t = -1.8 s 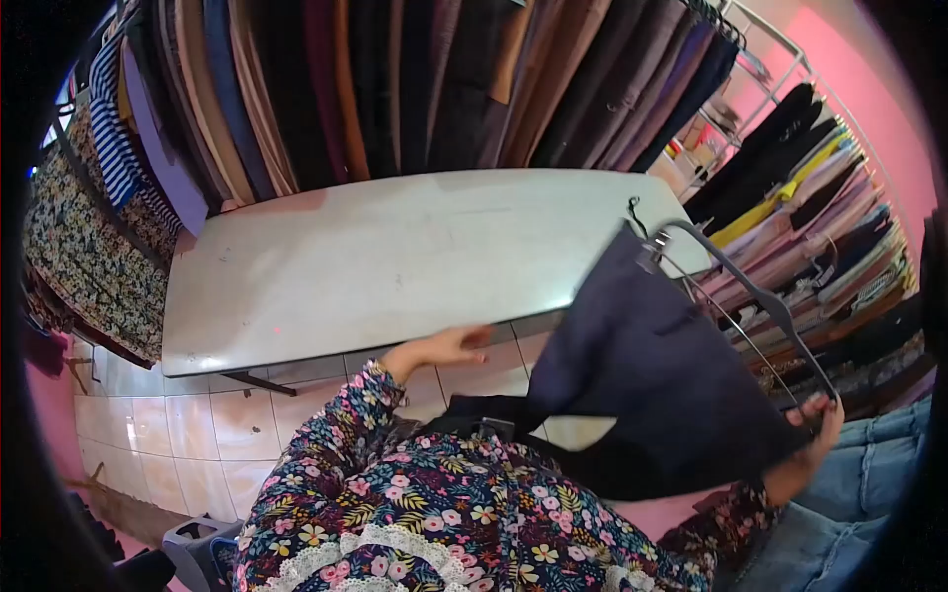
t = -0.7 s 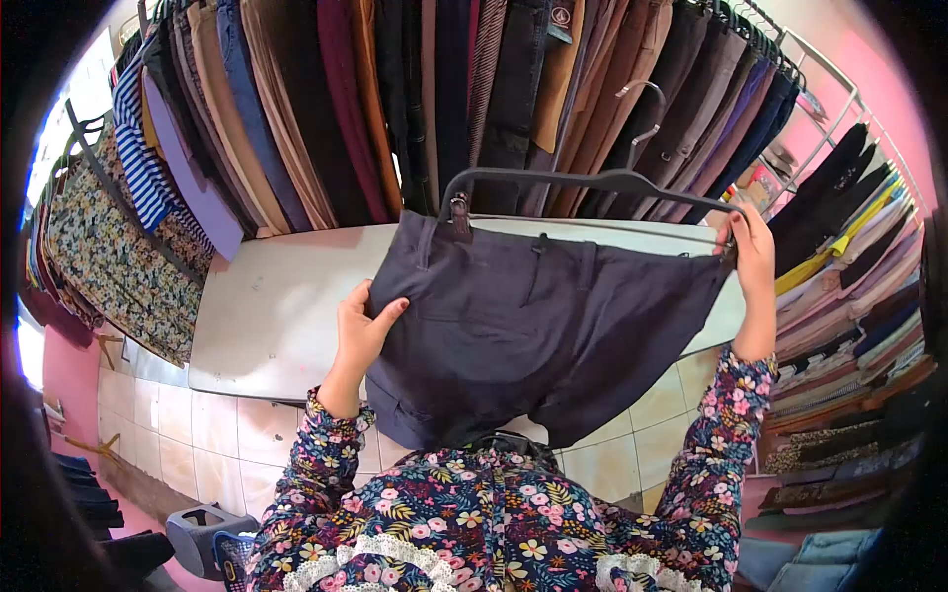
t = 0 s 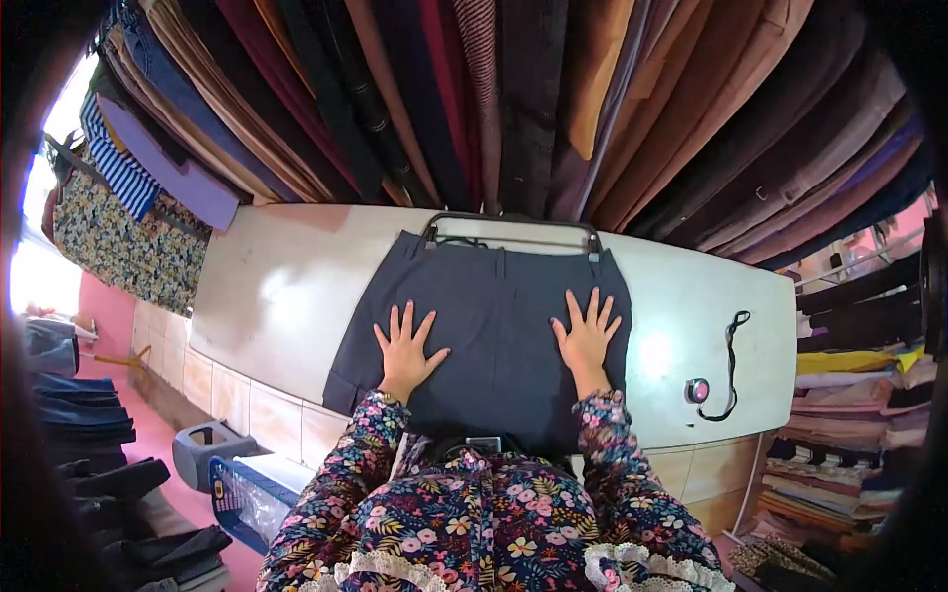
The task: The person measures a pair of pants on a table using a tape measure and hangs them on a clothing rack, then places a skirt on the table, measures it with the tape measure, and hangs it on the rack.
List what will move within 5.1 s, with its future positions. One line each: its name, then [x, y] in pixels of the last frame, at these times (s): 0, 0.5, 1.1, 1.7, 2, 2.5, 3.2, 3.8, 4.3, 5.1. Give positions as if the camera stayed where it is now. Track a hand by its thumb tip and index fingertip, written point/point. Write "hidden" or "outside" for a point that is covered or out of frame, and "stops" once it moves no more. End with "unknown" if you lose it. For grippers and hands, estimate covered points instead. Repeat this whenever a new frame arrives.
dark gray pants on a clip hanger: [489, 333] [495, 349] [486, 353] [506, 356] [493, 349] stops
round black tape measure with strap: [696, 391] [696, 391] [696, 391] [696, 391] [696, 391] [696, 391] [709, 386] [471, 292] [445, 283] [434, 276]
right hand: [558, 319]/[574, 291] [647, 375]/[654, 365] [586, 416]/[574, 397] [638, 416]/[652, 412] [635, 371]/[663, 352] unknown

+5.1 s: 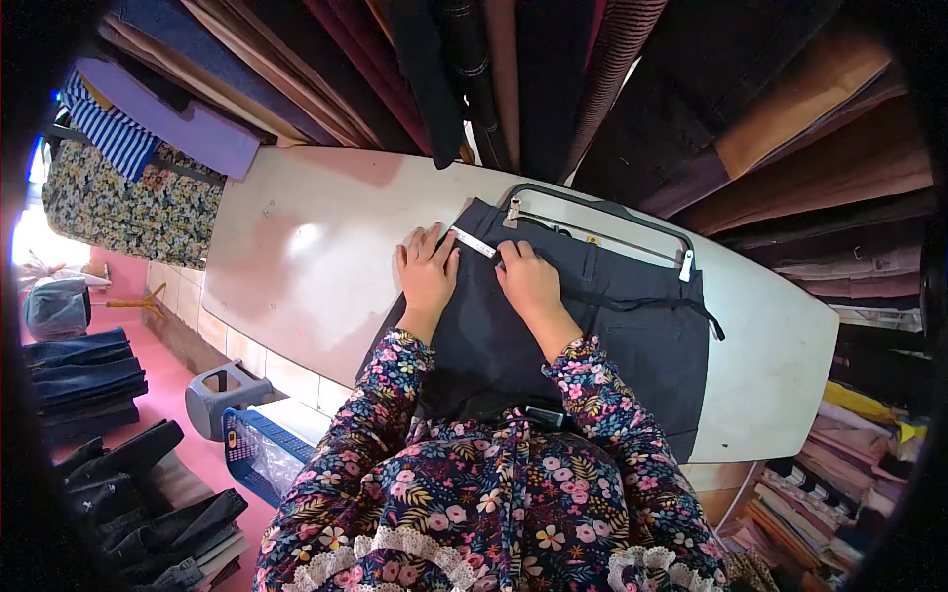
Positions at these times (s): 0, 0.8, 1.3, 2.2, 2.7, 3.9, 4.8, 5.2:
round black tape measure with strap: [501, 259] [512, 264] [563, 286] [631, 309] [659, 315] [720, 318] stops
right hand: [501, 269]/[507, 253] [513, 272]/[521, 259] [562, 294]/[567, 276] [623, 313]/[628, 296] [651, 319]/[657, 302] [707, 322]/[712, 304] [714, 320]/[717, 303] [715, 319]/[715, 303]

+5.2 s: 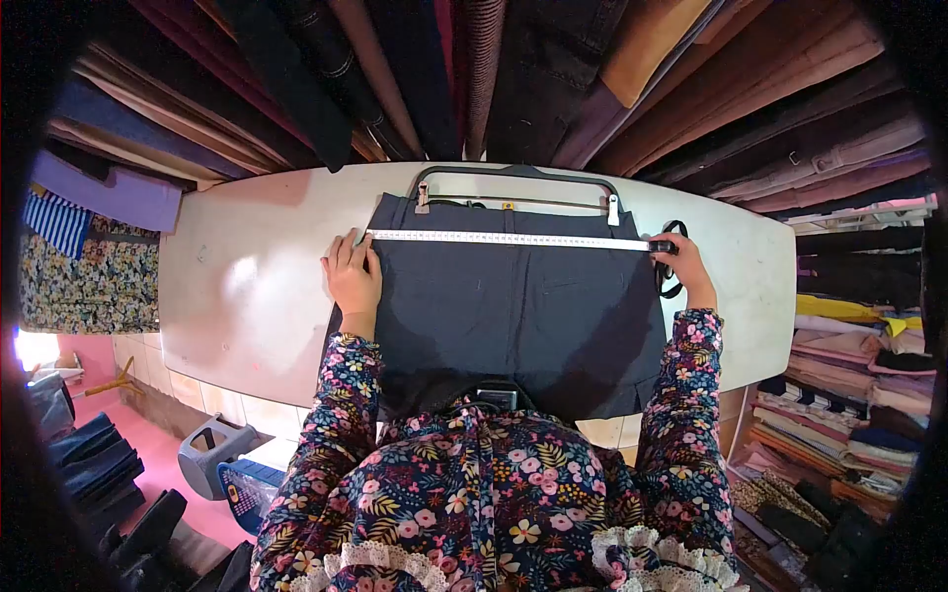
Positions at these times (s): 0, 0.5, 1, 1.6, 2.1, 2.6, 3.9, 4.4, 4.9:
dark gray pants on a clip hanger: [504, 314] [504, 314] [504, 314] [504, 314] [501, 321] [569, 418] [422, 262] [457, 281] [495, 312]
round black tape measure with strap: [661, 247] [662, 247] [661, 256] [683, 377] [651, 371] [664, 389] [681, 361] [603, 418] [692, 410]
left hand: [368, 249]/[368, 239] [368, 249]/[368, 237] [391, 223]/[374, 201] [441, 200]/[422, 168] [430, 197]/[412, 189] [558, 297]/[542, 291] [222, 315]/[228, 320] [405, 300]/[399, 263] [423, 278]/[417, 242]
right hand: [658, 257]/[653, 241] [658, 257]/[655, 240] [657, 266]/[659, 246] [676, 374]/[680, 369] [647, 373]/[649, 363] [660, 389]/[662, 377] [672, 357]/[678, 350] [595, 419]/[601, 403] [684, 407]/[707, 396]

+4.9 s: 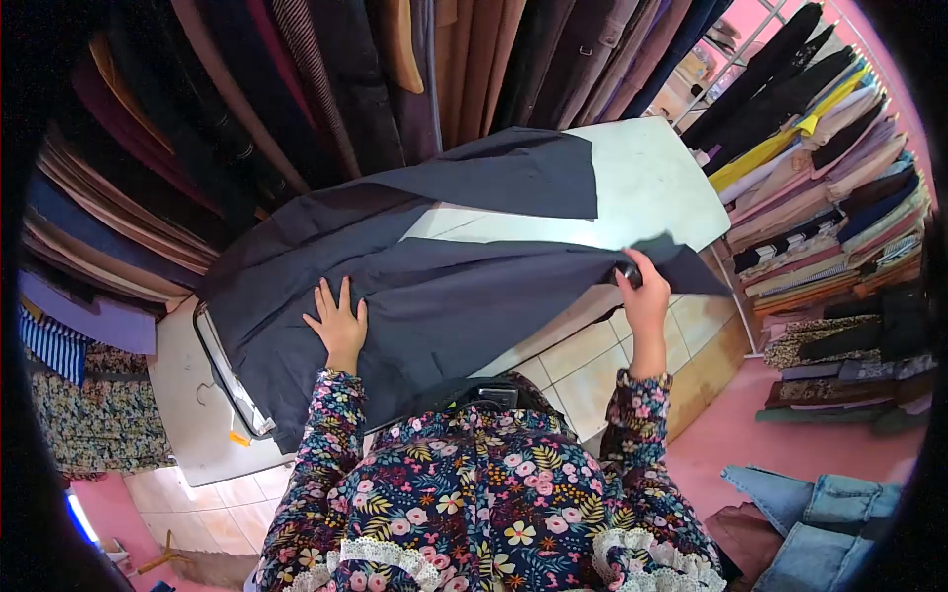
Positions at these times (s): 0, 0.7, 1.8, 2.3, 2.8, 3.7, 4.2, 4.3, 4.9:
dark gray pants on a clip hanger: [415, 289] [455, 278] [464, 281] [462, 253] [474, 265] [502, 240] stops
round black tape measure with strap: [628, 274] [690, 273] [642, 250] [646, 290] [649, 268] [619, 263] [610, 251] [610, 249] [610, 234]
left hand: [361, 303]/[344, 278] [416, 415]/[411, 390] [474, 188]/[471, 162] [584, 242]/[582, 233] [482, 270]/[477, 237] [305, 374]/[276, 363] [420, 252]/[411, 221] [468, 230]/[472, 198] [520, 213]/[516, 194]
right hand: [620, 276]/[630, 254] [682, 271]/[680, 269] [638, 253]/[640, 247] [641, 298]/[638, 285] [640, 270]/[646, 253] [609, 264]/[605, 248] [606, 247]/[608, 232] [607, 244]/[611, 229] [605, 233]/[606, 226]

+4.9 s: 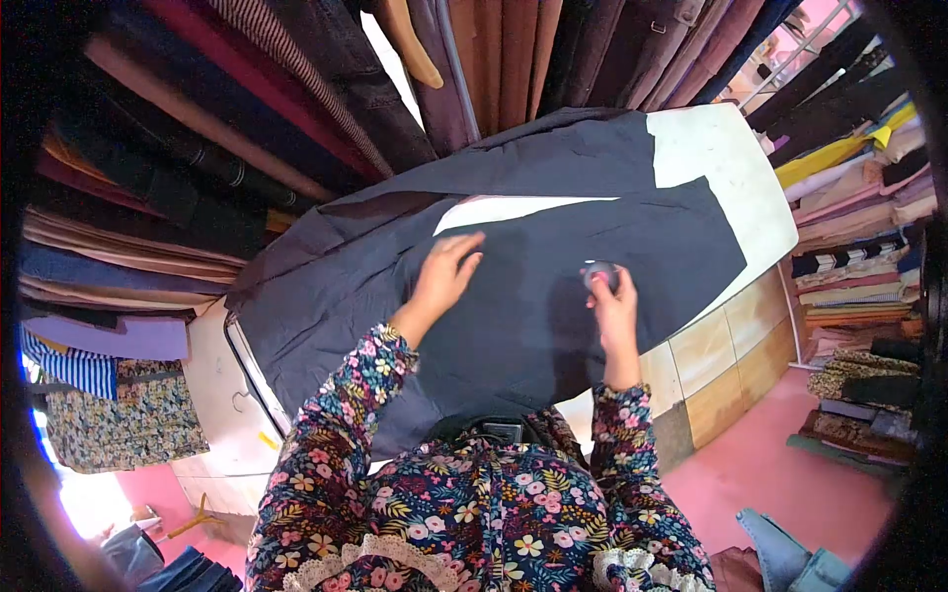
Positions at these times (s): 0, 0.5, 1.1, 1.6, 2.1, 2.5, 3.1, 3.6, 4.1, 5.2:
round black tape measure with strap: [600, 277] [506, 290] [487, 313] [500, 311] [519, 339] [536, 382] [548, 419] [551, 422] [550, 422] [646, 396]
left hand: [482, 260]/[480, 236] [496, 273]/[500, 278] [458, 249]/[456, 242] [467, 268]/[467, 245] [466, 256]/[470, 236] [465, 252]/[470, 232] [465, 252]/[470, 231] [466, 252]/[471, 231] [466, 253]/[470, 233] [451, 255]/[446, 227]
right hand: [591, 277]/[597, 266] [501, 292]/[512, 277] [481, 319]/[495, 303] [494, 319]/[508, 303] [511, 341]/[525, 329] [530, 385]/[543, 375] [540, 419]/[555, 408] [541, 423]/[556, 414] [543, 422]/[555, 414] [637, 398]/[650, 387]

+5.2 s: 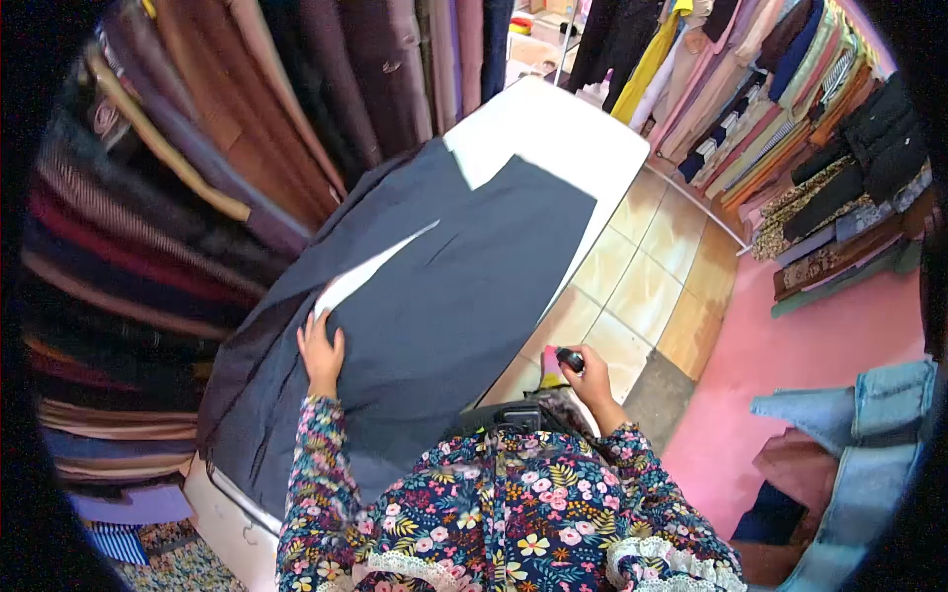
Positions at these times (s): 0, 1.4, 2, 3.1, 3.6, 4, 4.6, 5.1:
round black tape measure with strap: [570, 360] [569, 194] [562, 192] [606, 225] [609, 222] [611, 223] [600, 211] [563, 229]
left hand: [338, 329]/[323, 309] [531, 177]/[528, 179] [507, 171]/[506, 166] unknown
right hand: [563, 365]/[569, 349] [567, 197]/[568, 186] [560, 196]/[562, 188] [604, 232]/[605, 218] [605, 237]/[606, 222] [607, 235]/[609, 221] [593, 215]/[593, 203] [553, 228]/[557, 227]

